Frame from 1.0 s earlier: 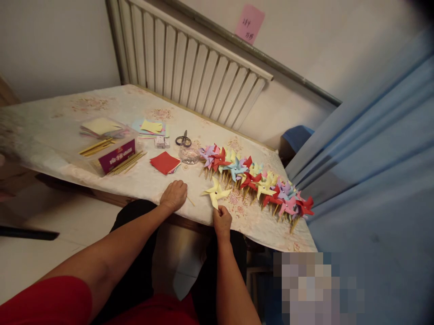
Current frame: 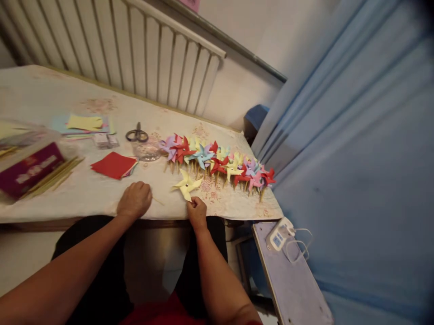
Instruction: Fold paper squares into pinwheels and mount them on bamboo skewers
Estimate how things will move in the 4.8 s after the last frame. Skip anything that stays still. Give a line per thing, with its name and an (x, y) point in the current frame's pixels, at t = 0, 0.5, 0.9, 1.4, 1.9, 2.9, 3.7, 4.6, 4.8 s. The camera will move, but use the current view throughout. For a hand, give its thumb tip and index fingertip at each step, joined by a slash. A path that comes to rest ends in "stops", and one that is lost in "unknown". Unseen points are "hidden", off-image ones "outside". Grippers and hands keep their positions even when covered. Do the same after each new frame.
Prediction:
yellow paper pinwheel on a skewer: (186, 187) (212, 180) (214, 189) (203, 195) (202, 195) (203, 192) (207, 190) stops
right hand: (190, 203)/(187, 203) (213, 196)/(210, 196) (222, 203)/(218, 202) (219, 204)/(216, 204) (220, 206)/(217, 207) stops

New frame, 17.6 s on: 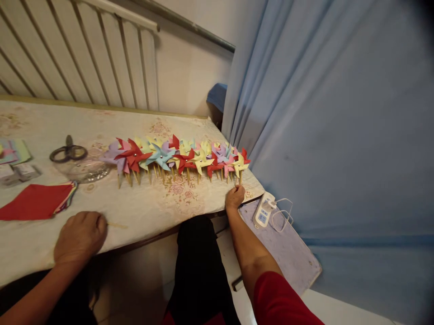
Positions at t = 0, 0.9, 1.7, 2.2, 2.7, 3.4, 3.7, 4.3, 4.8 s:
right hand: (236, 189)/(234, 186) (200, 196)/(195, 195) (188, 195)/(185, 197) (190, 199)/(186, 200) (189, 212)/(191, 207) (192, 217)/(196, 211) stops

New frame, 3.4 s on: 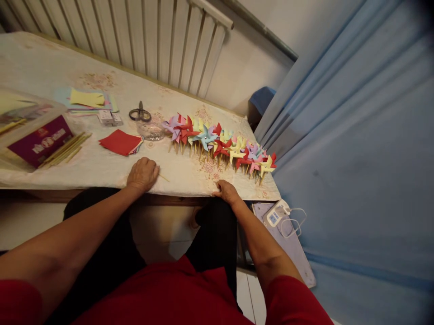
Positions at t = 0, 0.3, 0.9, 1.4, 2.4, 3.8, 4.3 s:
left hand: (158, 167)/(156, 168) (188, 178)/(188, 172) (203, 194)/(206, 182) (184, 196)/(191, 186) (124, 186)/(136, 172) (152, 162)/(158, 161) (99, 150)/(100, 145)
right hand: (213, 193)/(218, 190) (213, 193)/(218, 190) (215, 194)/(218, 191) (215, 195)/(219, 191) (215, 195)/(219, 191) (214, 190)/(216, 189) (133, 154)/(135, 154)

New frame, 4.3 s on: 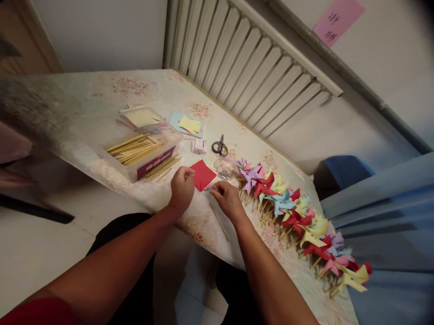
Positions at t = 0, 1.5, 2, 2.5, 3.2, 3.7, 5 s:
red paper square: (202, 175) (198, 168) (203, 175) (210, 176) (220, 178) (229, 188) (243, 231)
left hand: (190, 178)/(193, 174) (189, 177)/(194, 171) (188, 178)/(194, 171) (202, 173)/(204, 177) (221, 181)/(219, 180) (230, 191)/(229, 190) (223, 217)/(223, 222)
right hand: (213, 192)/(215, 193) (191, 173)/(195, 176) (210, 170)/(209, 174) unknown

